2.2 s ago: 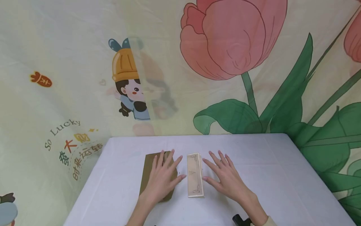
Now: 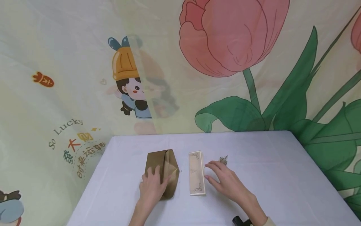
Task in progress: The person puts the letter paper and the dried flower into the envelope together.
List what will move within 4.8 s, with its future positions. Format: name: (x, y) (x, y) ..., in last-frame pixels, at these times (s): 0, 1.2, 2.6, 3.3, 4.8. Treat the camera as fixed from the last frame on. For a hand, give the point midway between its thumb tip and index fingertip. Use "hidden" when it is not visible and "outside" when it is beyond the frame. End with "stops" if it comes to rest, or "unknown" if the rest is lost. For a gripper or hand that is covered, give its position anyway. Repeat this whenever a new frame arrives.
right hand: (204, 172) (194, 179) (178, 181) (174, 181) (171, 185)

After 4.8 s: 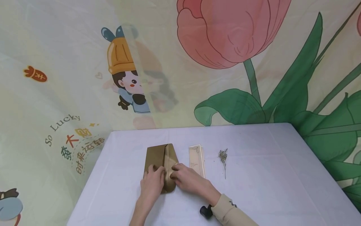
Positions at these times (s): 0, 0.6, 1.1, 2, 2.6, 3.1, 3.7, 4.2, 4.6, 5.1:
left hand: (163, 172) (164, 176) (165, 183) (163, 185) stops
right hand: (171, 180) (171, 180) (171, 180) (171, 180) (171, 180) (171, 180) (173, 177) (180, 173) (186, 170) (195, 166)

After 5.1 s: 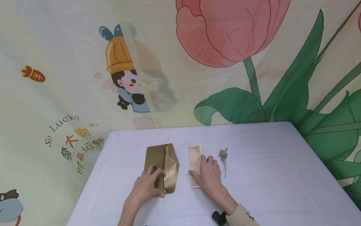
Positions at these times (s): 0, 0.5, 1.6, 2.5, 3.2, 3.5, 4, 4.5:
right hand: (195, 166) (196, 166) (195, 169) (201, 164) (203, 166) (202, 167) (201, 167) (198, 165)

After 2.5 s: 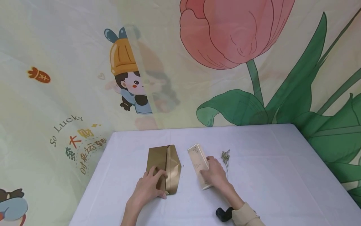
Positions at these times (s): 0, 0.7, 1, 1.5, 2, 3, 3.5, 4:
folded cream letter paper: (200, 166) (200, 168) (199, 168) (198, 168) (195, 166) (184, 164) (180, 166) (175, 167)
right hand: (203, 165) (205, 167) (204, 168) (203, 168) (200, 166) (189, 164) (185, 166) (180, 168)

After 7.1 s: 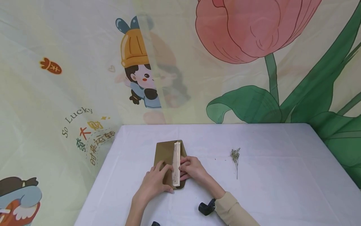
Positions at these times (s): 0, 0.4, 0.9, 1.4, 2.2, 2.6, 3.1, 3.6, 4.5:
right hand: (178, 167) (177, 167) (175, 167) (174, 166) (173, 165) (174, 167) (181, 168) (189, 168) (211, 166)

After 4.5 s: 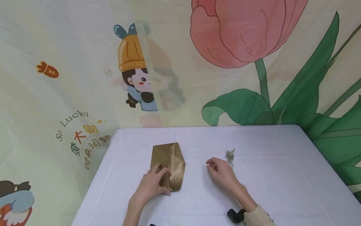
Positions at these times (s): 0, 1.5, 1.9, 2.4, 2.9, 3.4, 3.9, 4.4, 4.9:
dried flower sprig: (230, 159) (230, 159) (231, 160) (230, 159) (230, 159) (228, 160) (225, 160) (220, 160) (216, 159)
right hand: (207, 166) (228, 166) (231, 166) (231, 164) (231, 164) (231, 166) (228, 166) (223, 165) (219, 164)

